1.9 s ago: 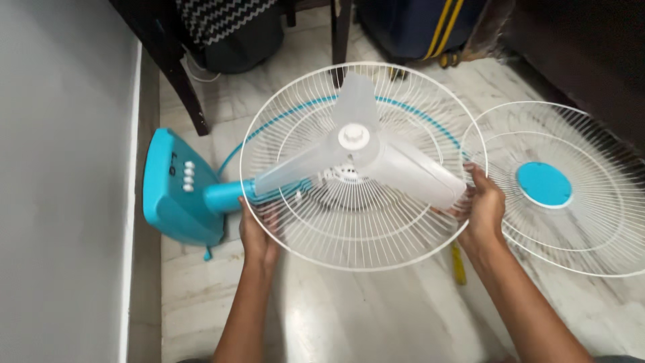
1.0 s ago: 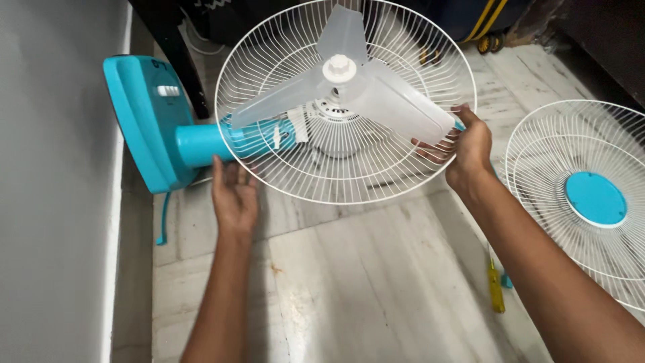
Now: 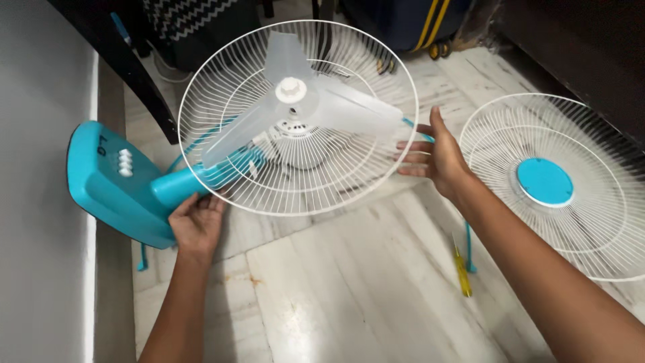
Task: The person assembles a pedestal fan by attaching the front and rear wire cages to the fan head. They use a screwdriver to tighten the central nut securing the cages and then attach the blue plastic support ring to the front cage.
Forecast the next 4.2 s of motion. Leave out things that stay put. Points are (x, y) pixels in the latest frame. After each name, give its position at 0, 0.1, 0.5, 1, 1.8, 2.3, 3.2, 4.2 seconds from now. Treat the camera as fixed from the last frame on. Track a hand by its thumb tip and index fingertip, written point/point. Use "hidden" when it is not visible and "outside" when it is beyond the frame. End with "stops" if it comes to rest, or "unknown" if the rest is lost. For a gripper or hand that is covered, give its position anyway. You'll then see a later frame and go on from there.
white wire front cage: (554, 187) (554, 187) (554, 187) (560, 184) (556, 191) (464, 213) (375, 265) (364, 262)
round blue centre cap: (544, 180) (544, 180) (544, 180) (544, 180) (555, 193) (466, 217) (371, 269) (470, 204)
left hand: (193, 196)/(199, 182) (196, 198)/(204, 183) (236, 207)/(240, 197) (358, 276)/(363, 261) (367, 288)/(369, 275) (364, 274)/(350, 265) (269, 281)/(287, 284) (255, 279)/(275, 281)
right hand: (437, 112)/(415, 129) (446, 141)/(435, 151) (541, 253)/(548, 238) (541, 264)/(526, 251) (544, 288)/(536, 282) outside/(466, 353) (405, 295)/(413, 264) (513, 229)/(512, 218)

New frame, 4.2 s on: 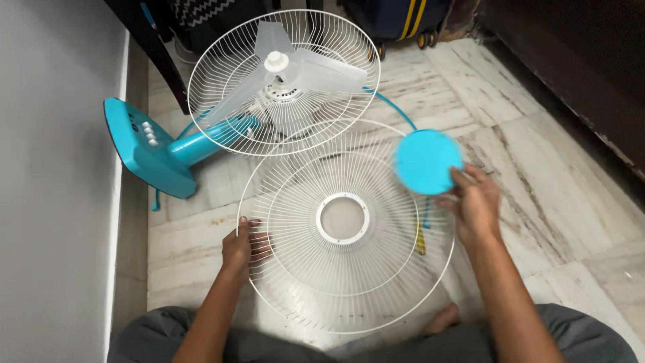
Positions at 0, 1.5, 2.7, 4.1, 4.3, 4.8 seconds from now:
round blue centre cap: (428, 161) (351, 216) (354, 216) (353, 222) stops
left hand: (243, 219)/(260, 224) (244, 220)/(264, 228) (360, 228)/(361, 217) (347, 233)/(361, 221) (348, 238)/(363, 225) (360, 235)/(361, 228)
right hand: (455, 174)/(457, 167) (411, 195)/(402, 201) (449, 185)/(442, 184) (446, 181)/(436, 187) stops

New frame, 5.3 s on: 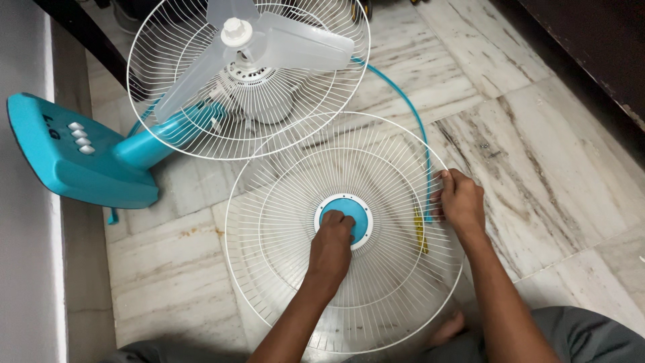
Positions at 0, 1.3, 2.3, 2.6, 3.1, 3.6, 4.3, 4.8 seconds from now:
left hand: (345, 237)/(350, 227) (356, 232)/(344, 230) (355, 233)/(344, 228) (354, 234)/(345, 228) (348, 233)/(343, 219) stops

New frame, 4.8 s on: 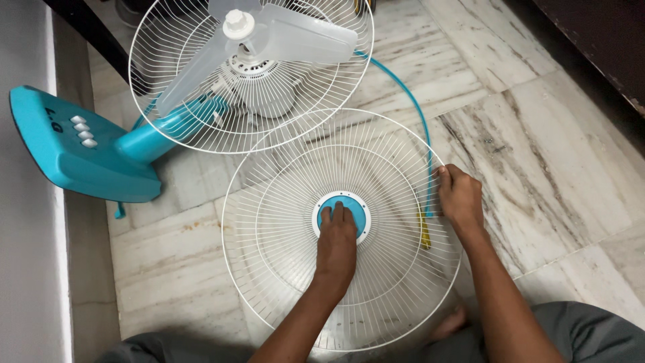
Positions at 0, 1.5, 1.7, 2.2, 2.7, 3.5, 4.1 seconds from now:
yellow-handled screwdriver: (424, 224) (424, 224) (424, 224) (424, 224) (424, 224) (443, 229) (492, 199)
left hand: (341, 236)/(345, 214) (349, 230)/(344, 219) (351, 229)/(346, 219) stops
right hand: (443, 166)/(437, 172) (443, 172)/(439, 177) (443, 173)/(440, 178) (465, 172)/(473, 172) (458, 223)/(450, 220) (456, 242)/(469, 235) (488, 211)/(488, 208)

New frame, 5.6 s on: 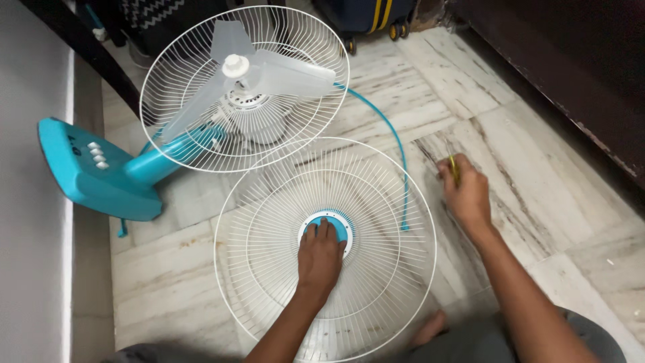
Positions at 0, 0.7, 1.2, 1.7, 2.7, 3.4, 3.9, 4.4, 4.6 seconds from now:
yellow-handled screwdriver: (453, 165) (415, 177) (419, 170) (420, 171) (421, 176) (368, 215) (367, 217) (359, 219) (358, 220)
left hand: (344, 243)/(331, 226) (339, 250)/(341, 227) (340, 251)/(340, 236) (336, 252)/(339, 241) (337, 251)/(340, 238) stops
right hand: (445, 167)/(447, 165) (409, 182)/(416, 186) (410, 176)/(415, 179) (409, 177)/(413, 182) (412, 180)/(417, 183) (355, 223)/(356, 219) (353, 224)/(353, 221) (348, 226)/(352, 220) (345, 223)/(350, 216)

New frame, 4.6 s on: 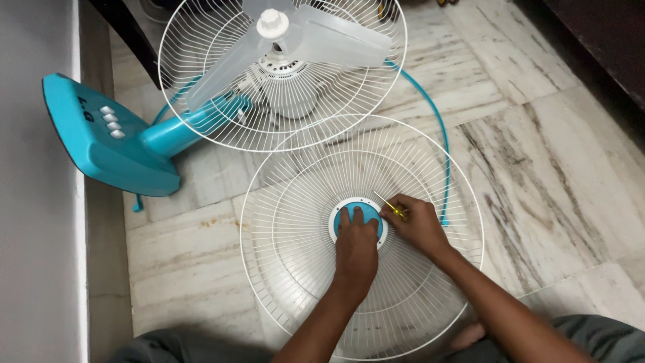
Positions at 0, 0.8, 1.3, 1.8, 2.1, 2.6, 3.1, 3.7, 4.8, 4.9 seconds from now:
yellow-handled screwdriver: (394, 210) (421, 212) (411, 218) (411, 219) (411, 219) (410, 220) (411, 220) (387, 215) stops
left hand: (367, 237)/(373, 225) (378, 228)/(372, 213) (381, 226)/(381, 214) stops
right hand: (380, 212)/(385, 205) (419, 220)/(417, 203) (407, 226)/(409, 210) (406, 227)/(407, 212) (407, 227)/(408, 212) (404, 228)/(408, 213) (403, 225)/(406, 215) (411, 213)/(398, 209) (402, 207)/(405, 210) (401, 207)/(405, 211)

